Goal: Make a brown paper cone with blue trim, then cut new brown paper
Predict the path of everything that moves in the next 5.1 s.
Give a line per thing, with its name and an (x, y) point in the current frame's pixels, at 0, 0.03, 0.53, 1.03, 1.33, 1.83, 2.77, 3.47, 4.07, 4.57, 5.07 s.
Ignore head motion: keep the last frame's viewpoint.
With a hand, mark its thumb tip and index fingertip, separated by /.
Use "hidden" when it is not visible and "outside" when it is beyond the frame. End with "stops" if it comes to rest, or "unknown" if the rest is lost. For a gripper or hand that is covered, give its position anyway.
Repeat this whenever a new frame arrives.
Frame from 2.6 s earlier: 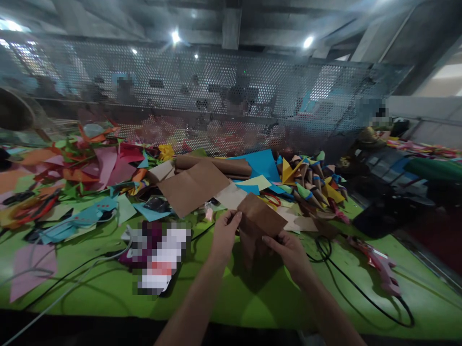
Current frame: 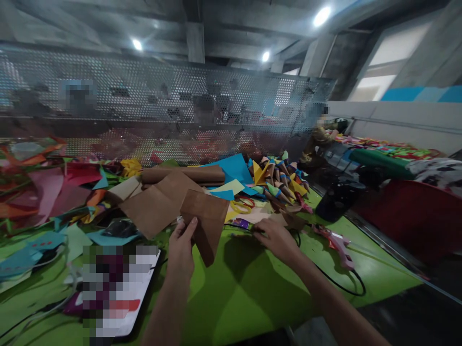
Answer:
brown paper sheet: (205, 220) (206, 219) (210, 221) (208, 221) (212, 222) (214, 220) hidden (221, 208) (248, 244) (245, 287) (242, 271)
red and yellow scissors: (243, 204) (243, 204) (240, 205) (270, 211) (277, 231) (276, 229) (273, 220) (264, 214) stops
left hand: (199, 219)/(195, 216) (200, 219)/(195, 216) (202, 220)/(201, 218) (201, 219)/(200, 219) (199, 222)/(199, 222) (207, 223)/(208, 220) unknown
right hand: (257, 230)/(252, 230) (256, 227)/(251, 227) (237, 205)/(239, 200) (271, 216)/(265, 207) (273, 238)/(267, 226) (266, 231)/(261, 217) (257, 217)/(261, 210) (242, 218)/(234, 215) (254, 255)/(241, 236) (265, 306)/(247, 295) (258, 269)/(257, 249)

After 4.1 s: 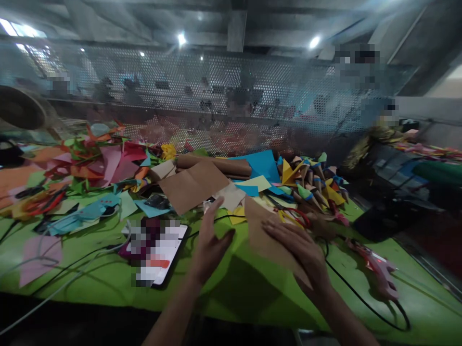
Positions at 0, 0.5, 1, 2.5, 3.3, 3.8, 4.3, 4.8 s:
brown paper sheet: (273, 238) (261, 279) (260, 264) (258, 261) (260, 259) (260, 261) stops
left hand: (233, 230)/(226, 204) (229, 302)/(252, 292) (238, 266)/(238, 261) (237, 260)/(241, 253) (273, 314)/(267, 260) (275, 324)/(274, 268) (253, 316)/(261, 270) (242, 287)/(247, 272)
right hand: (277, 250)/(267, 229) (281, 303)/(263, 286) (277, 267)/(277, 247) (276, 269)/(266, 257) (276, 267)/(269, 256) (283, 310)/(266, 287) (289, 314)/(268, 289) (287, 311)/(269, 286)

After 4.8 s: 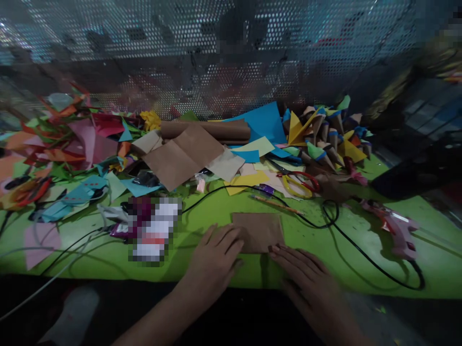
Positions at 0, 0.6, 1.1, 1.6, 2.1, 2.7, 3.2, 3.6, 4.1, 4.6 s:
brown paper sheet: (257, 233) (261, 225) (265, 220) (263, 238) (252, 199) (264, 208) (267, 213) (264, 209) (263, 215) (253, 201)
left hand: (239, 257)/(245, 243) (239, 234)/(249, 229) (247, 226)/(249, 225) (250, 230)/(250, 237) (242, 205)/(239, 198) (259, 201)/(262, 200) (259, 197)/(261, 201) (256, 198)/(259, 203) (252, 206)/(250, 217) (243, 193)/(244, 201)
right hand: (286, 275)/(268, 255) (297, 253)/(299, 226) (277, 222)/(274, 218) (276, 223)/(275, 216) (280, 212)/(285, 218) (277, 205)/(273, 205) (279, 197)/(275, 195) (276, 196)/(273, 195) (261, 194)/(261, 197) (263, 200)/(266, 203)

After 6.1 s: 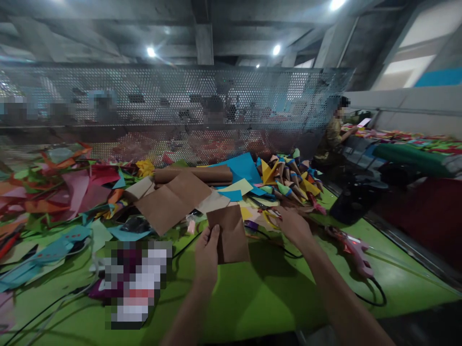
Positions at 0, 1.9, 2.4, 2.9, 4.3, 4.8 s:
brown paper sheet: (228, 234) (211, 225) (209, 226) (209, 227) (216, 227) (219, 230)
red and yellow scissors: (274, 215) hidden (248, 276) (248, 278) hidden (247, 262)
left hand: (221, 225)/(222, 224) (199, 226)/(201, 220) (198, 226)/(198, 218) (198, 225)/(199, 217) (201, 226)/(202, 217) (206, 226)/(206, 218)

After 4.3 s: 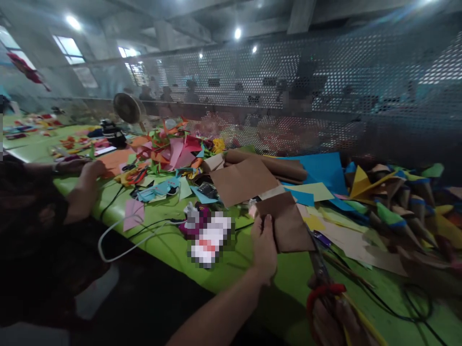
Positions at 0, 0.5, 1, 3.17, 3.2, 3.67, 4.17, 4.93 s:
brown paper sheet: (284, 223) (287, 227) (287, 227) (294, 234) (295, 234) (294, 233) (295, 234) (291, 228)
red and yellow scissors: hidden (329, 281) (325, 276) (339, 279) (339, 279) (339, 277) (341, 275) (356, 249)
left hand: (269, 215)/(269, 207) (275, 217)/(273, 210) (277, 217)/(273, 211) (284, 221)/(280, 218) (284, 222)/(281, 218) (284, 222)/(282, 219) (286, 222)/(283, 219) (280, 218)/(277, 216)

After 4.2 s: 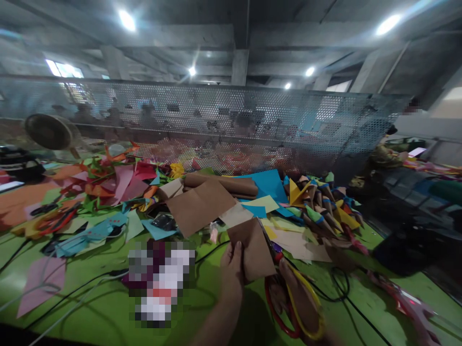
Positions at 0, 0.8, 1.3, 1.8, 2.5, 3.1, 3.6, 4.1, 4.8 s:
brown paper sheet: (253, 250) (249, 244) (251, 242) (259, 247) (272, 254) (276, 243) (276, 244) (269, 250) (265, 246)
red and yellow scissors: (286, 281) (297, 250) (315, 244) stops
small brown paper piece: hidden hidden hidden (234, 232) (241, 234) (243, 237) (240, 242) (242, 230) (257, 228)
left hand: (243, 241)/(242, 237) (238, 238)/(237, 235) (242, 239)/(240, 233) (231, 237)/(229, 233) (251, 248)/(247, 233) (255, 237)/(254, 247) (236, 245)/(226, 225) (240, 234)/(243, 235) (257, 241)/(258, 238)
right hand: (277, 259)/(276, 290) (283, 244)/(284, 237) (276, 236)/(280, 247) unknown

